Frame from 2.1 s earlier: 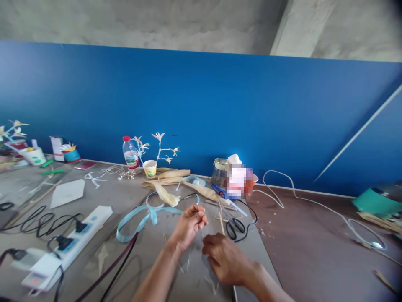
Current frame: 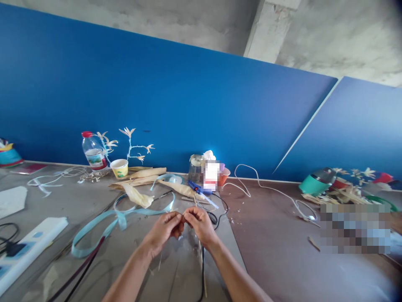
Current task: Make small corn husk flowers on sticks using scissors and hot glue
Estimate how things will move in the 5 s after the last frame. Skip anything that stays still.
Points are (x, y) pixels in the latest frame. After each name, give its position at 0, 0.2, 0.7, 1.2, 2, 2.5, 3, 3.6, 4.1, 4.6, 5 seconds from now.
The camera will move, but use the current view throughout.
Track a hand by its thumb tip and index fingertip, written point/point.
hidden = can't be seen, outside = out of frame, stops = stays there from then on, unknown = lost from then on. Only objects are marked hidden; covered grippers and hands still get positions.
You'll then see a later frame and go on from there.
small corn husk petal: (182, 215) (182, 214) (177, 208) (175, 208) (174, 207) (175, 208) (175, 207) (175, 207) (174, 207) (171, 210) (174, 211)
left hand: (184, 215)/(184, 225) (185, 216)/(183, 226) (179, 211)/(177, 219) (178, 210)/(176, 219) (177, 210)/(175, 219) (177, 210)/(176, 218) (177, 210)/(176, 218) (176, 210)/(176, 217) (177, 210)/(175, 218) (173, 208)/(173, 210) (174, 209)/(173, 210)
right hand: (185, 214)/(185, 218) (185, 214)/(184, 217) (205, 204)/(199, 205) (202, 210)/(202, 210) (213, 216)/(210, 220) (210, 208)/(208, 211) (207, 209)/(208, 211) (201, 208)/(201, 203) (206, 218)/(204, 218) (176, 221)/(171, 222) (177, 221)/(170, 222)

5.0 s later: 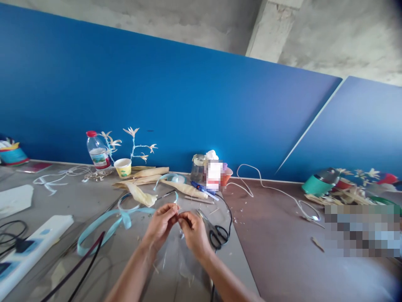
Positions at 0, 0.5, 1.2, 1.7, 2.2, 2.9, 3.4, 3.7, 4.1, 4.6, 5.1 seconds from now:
small corn husk petal: (178, 210) (179, 211) (185, 212) (186, 213) (187, 214) (181, 208) (187, 209) (186, 211) (184, 209) hidden hidden
short corn husk strip: hidden hidden hidden hidden hidden (196, 227) (188, 202) (186, 214) (185, 216) (185, 206) (182, 212)
left hand: (178, 208)/(177, 209) (180, 208)/(179, 209) (187, 215)/(184, 222) (188, 215)/(186, 224) (188, 217)/(187, 223) (182, 211)/(179, 215) (185, 213)/(184, 216) (187, 213)/(187, 215) (184, 211)/(186, 211) (189, 215)/(189, 217) (183, 209)/(184, 210)
right hand: (181, 220)/(174, 220) (181, 220)/(174, 220) (187, 214)/(184, 212) (188, 213)/(188, 218) (189, 214)/(189, 218) (199, 226)/(197, 227) (193, 212)/(193, 216) (188, 219)/(188, 222) (191, 218)/(190, 223) (193, 213)/(190, 217) (187, 219)/(184, 223)

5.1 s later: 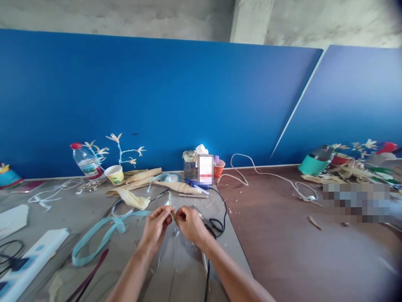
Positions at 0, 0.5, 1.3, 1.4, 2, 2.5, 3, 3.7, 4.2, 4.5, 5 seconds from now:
black-handled scissors: (213, 226) (213, 226) (213, 226) (213, 226) (213, 226) (213, 226) (203, 236) (204, 229) (206, 225) (207, 216) (202, 218)
short corn husk strip: (172, 211) (170, 206) (184, 218) (182, 216) (189, 214) (189, 213) (185, 209) (188, 207) (186, 207) (181, 207) (178, 209)
left hand: (171, 209)/(173, 209) (171, 209)/(173, 209) (182, 219)/(184, 224) (182, 219)/(184, 225) (183, 225)/(188, 231) (182, 223)/(185, 228) (179, 220)/(182, 224) (180, 221)/(183, 224) (179, 220)/(182, 223) (177, 217)/(179, 221) (173, 219)/(172, 224)
right hand: (178, 217)/(175, 221) (177, 214)/(177, 220) (182, 209)/(184, 214) (183, 207)/(185, 213) (191, 199)/(195, 207) (199, 192)/(200, 200) (209, 226)/(206, 230) (213, 228)/(213, 221) (216, 229)/(213, 221) (213, 219)/(207, 210) (203, 220)/(204, 209)

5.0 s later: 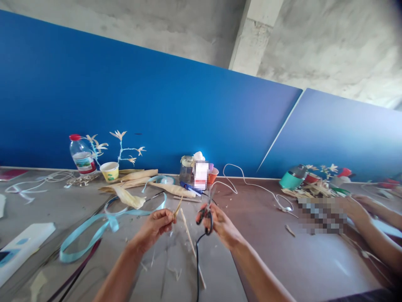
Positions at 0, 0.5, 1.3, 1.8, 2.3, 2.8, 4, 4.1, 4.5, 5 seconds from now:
black-handled scissors: (207, 213) (192, 206) (201, 204) (199, 204) (199, 205) (201, 203) (198, 205) (196, 207) (194, 208) (192, 209)
short corn husk strip: (178, 208) (182, 214) (188, 213) (187, 214) (187, 215) (188, 213) (184, 216) stops
left hand: (173, 216)/(171, 222) (180, 221)/(176, 226) (166, 219)/(169, 222) (164, 221)/(167, 225) (164, 221)/(167, 226) (164, 220)/(165, 224) (179, 217)/(179, 215) (181, 219)/(181, 217) (183, 220)/(180, 220) (181, 221)/(180, 222)
right hand: (202, 218)/(202, 209) (186, 209)/(191, 201) (195, 204)/(200, 198) (194, 206)/(199, 200) (194, 206)/(199, 200) (195, 205)/(199, 199) (190, 209)/(194, 201) (189, 210)/(193, 202) (186, 211)/(191, 203) (185, 213)/(190, 204)

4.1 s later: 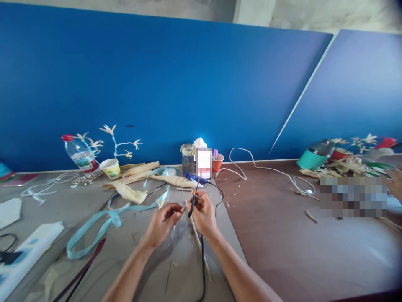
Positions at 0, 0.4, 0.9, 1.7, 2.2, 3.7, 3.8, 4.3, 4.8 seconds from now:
black-handled scissors: (193, 201) (191, 203) (190, 204) (189, 206) (187, 207) (180, 216) (179, 217) (178, 221) (184, 209)
short corn husk strip: (184, 209) (181, 211) (182, 211) (176, 207) (176, 207) (162, 198) (162, 199) (156, 197) (172, 205)
left hand: (181, 214)/(182, 211) (182, 215)/(180, 215) (180, 215)/(180, 217) (171, 204)/(170, 207) (170, 203)/(168, 206) (156, 198)/(157, 200) (157, 199)/(157, 200) (154, 197)/(153, 199) (169, 202)/(170, 205)
right hand: (188, 204)/(192, 195) (185, 205)/(190, 196) (183, 208)/(189, 197) (182, 206)/(188, 200) (180, 208)/(187, 202) (177, 223)/(177, 212) (177, 225)/(176, 214) (176, 226)/(176, 214) (185, 215)/(181, 203)

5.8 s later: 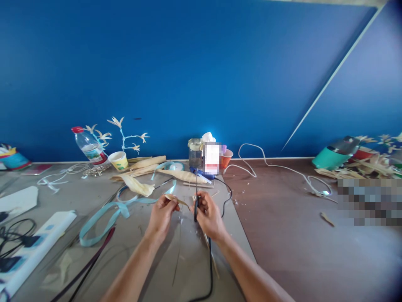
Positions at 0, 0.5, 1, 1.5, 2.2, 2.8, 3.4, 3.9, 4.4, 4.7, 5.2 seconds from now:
black-handled scissors: (197, 202) (185, 224) (184, 220) (184, 219) (185, 219) (185, 218) (185, 217) (192, 209) (198, 203) (196, 204) (200, 200)
short corn husk strip: (179, 201) (164, 195) (161, 194) (165, 196) (166, 196) (165, 195) (163, 194) (167, 197) (175, 202) (175, 201) (188, 205)
left hand: (179, 200)/(176, 200) (166, 194)/(161, 197) (164, 193)/(161, 195) (169, 195)/(167, 198) (170, 197)/(169, 199) (165, 192)/(168, 199) (166, 193)/(167, 204) (172, 198)/(173, 204) (182, 204)/(181, 206) (183, 203)/(180, 206) (184, 207)/(183, 208)
right hand: (192, 209)/(194, 198) (184, 232)/(181, 223) (183, 227)/(180, 221) (183, 225)/(181, 220) (183, 225)/(181, 220) (183, 224)/(181, 220) (182, 225)/(181, 220) (186, 212)/(187, 205) (191, 206)/(197, 196) (190, 208)/(195, 195) (195, 203)/(199, 194)

